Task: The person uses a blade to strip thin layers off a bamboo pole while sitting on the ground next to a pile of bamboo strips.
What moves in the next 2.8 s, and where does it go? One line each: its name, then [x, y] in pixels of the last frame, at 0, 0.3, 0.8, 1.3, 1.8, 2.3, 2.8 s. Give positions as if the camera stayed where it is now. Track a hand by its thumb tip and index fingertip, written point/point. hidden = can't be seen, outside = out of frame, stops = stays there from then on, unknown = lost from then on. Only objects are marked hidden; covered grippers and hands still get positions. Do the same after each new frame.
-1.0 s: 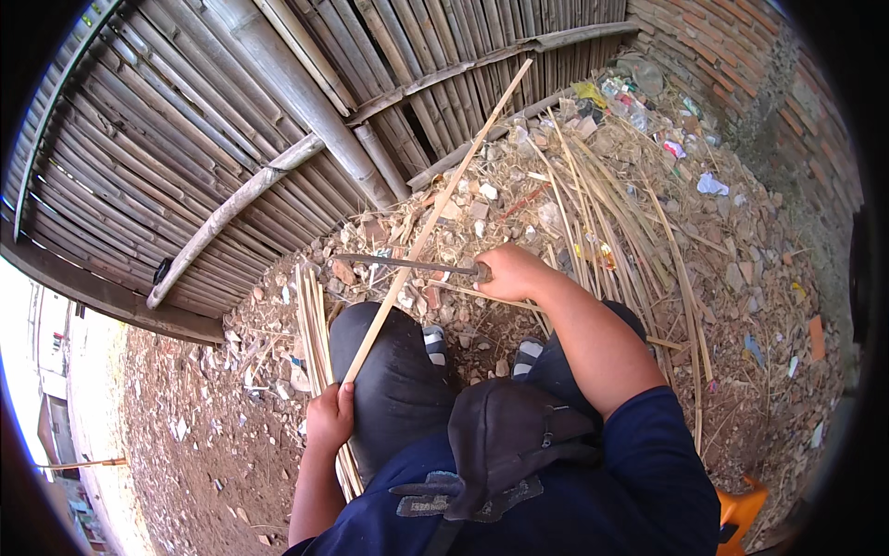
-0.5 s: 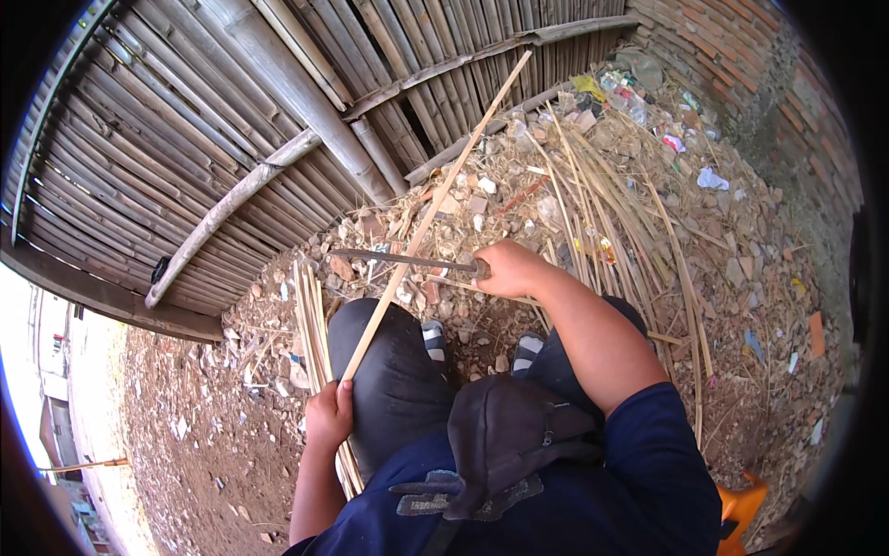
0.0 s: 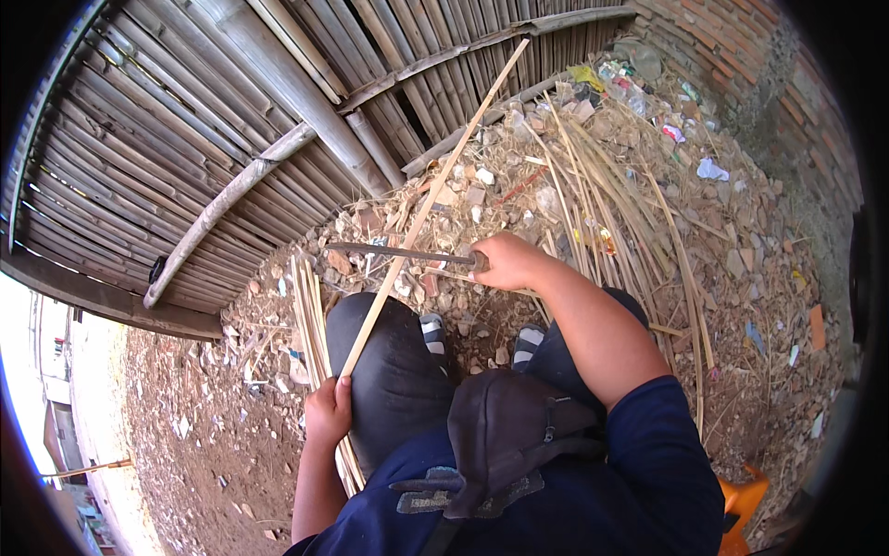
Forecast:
long metal knife: [410, 253] [412, 252] [409, 254] [408, 252] [408, 251] [431, 219] [413, 241]
right hand: [474, 278]/[478, 265] [473, 280]/[477, 266] [473, 282]/[476, 266] [473, 285]/[476, 267] [473, 286]/[475, 267] [489, 259]/[494, 249] [490, 265]/[488, 255]

